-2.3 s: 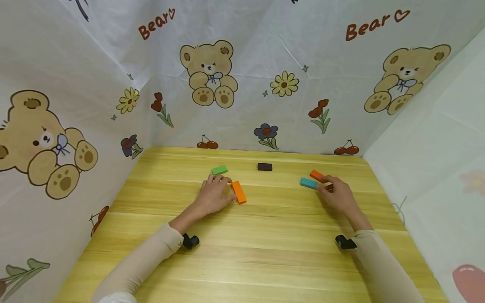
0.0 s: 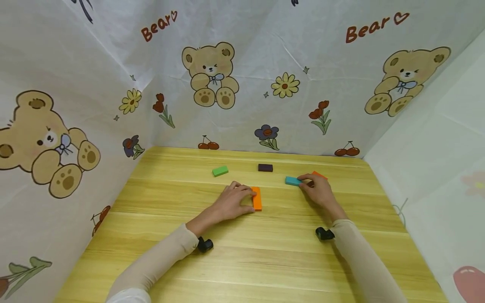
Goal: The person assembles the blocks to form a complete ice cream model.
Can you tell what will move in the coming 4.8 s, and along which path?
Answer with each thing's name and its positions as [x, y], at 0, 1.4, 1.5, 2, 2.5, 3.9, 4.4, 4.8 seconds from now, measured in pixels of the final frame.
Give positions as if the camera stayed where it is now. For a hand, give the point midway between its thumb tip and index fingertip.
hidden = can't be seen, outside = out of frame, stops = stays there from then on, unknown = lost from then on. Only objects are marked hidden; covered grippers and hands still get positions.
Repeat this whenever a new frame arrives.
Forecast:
long orange block: [257, 199] [266, 202] stops
light blue block: [293, 181] [271, 179] [269, 179] [266, 178] [266, 178] [266, 183] [266, 186] [266, 187]
left hand: [259, 203] [269, 206] [270, 206] [264, 184] [264, 176] [265, 182] [265, 184] [265, 186]
right hand: [303, 182] [279, 179] [279, 178] [275, 178] [275, 178] [275, 184] [275, 187] [275, 188]

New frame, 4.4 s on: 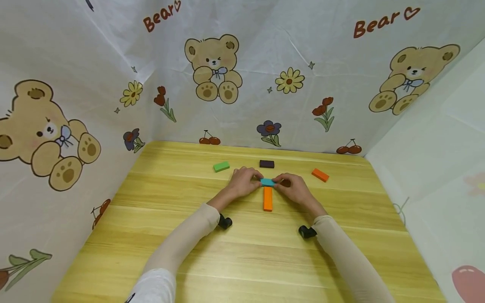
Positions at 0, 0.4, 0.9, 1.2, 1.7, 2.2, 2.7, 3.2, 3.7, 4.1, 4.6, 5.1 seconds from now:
left hand: [266, 181] [266, 183] [266, 183] [266, 183] [271, 191] [272, 197] stops
right hand: [277, 184] [276, 185] [277, 185] [276, 185] [281, 174] [279, 165] [276, 160] [274, 162] [275, 163] [275, 165] [275, 167] [276, 170]

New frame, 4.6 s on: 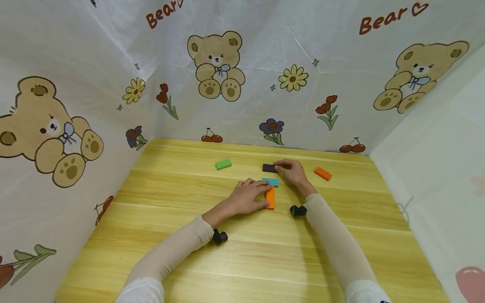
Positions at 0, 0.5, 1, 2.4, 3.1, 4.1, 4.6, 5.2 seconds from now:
short red-orange block: [323, 173] [323, 173] [323, 173] hidden [323, 173] [318, 171] [309, 169] [300, 168]
right hand: [278, 166] [279, 169] [277, 172] [314, 162] [333, 172] [329, 170] [318, 167] [310, 165]

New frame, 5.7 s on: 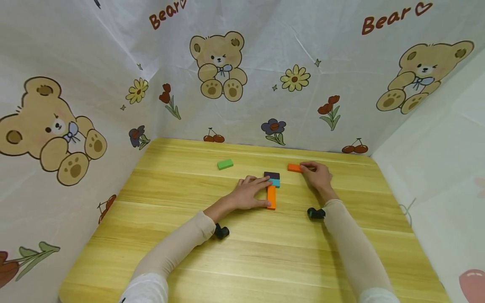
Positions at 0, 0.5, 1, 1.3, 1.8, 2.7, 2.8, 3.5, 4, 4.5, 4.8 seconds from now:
short red-orange block: [295, 167] [290, 167] [282, 165] [277, 165] [272, 164] [272, 168] stops
right hand: [305, 165] [300, 164] [292, 163] [286, 162] [281, 162] [281, 166] [281, 166] [278, 170] [274, 184] stops

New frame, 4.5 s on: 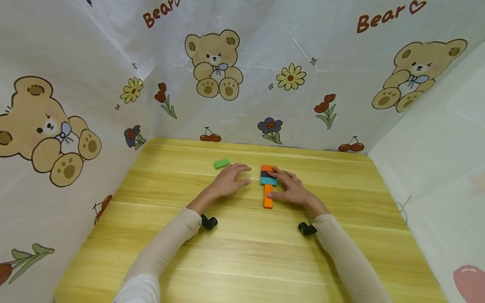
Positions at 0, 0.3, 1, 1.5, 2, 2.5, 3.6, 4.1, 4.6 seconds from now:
green block: [222, 163] [222, 163] [223, 163] [223, 159] [226, 158] [234, 157] [248, 157] [258, 157] [266, 157]
left hand: [253, 175] [224, 161] [221, 164] [220, 157] [223, 156] [232, 156] [247, 156] [256, 155] [264, 156]

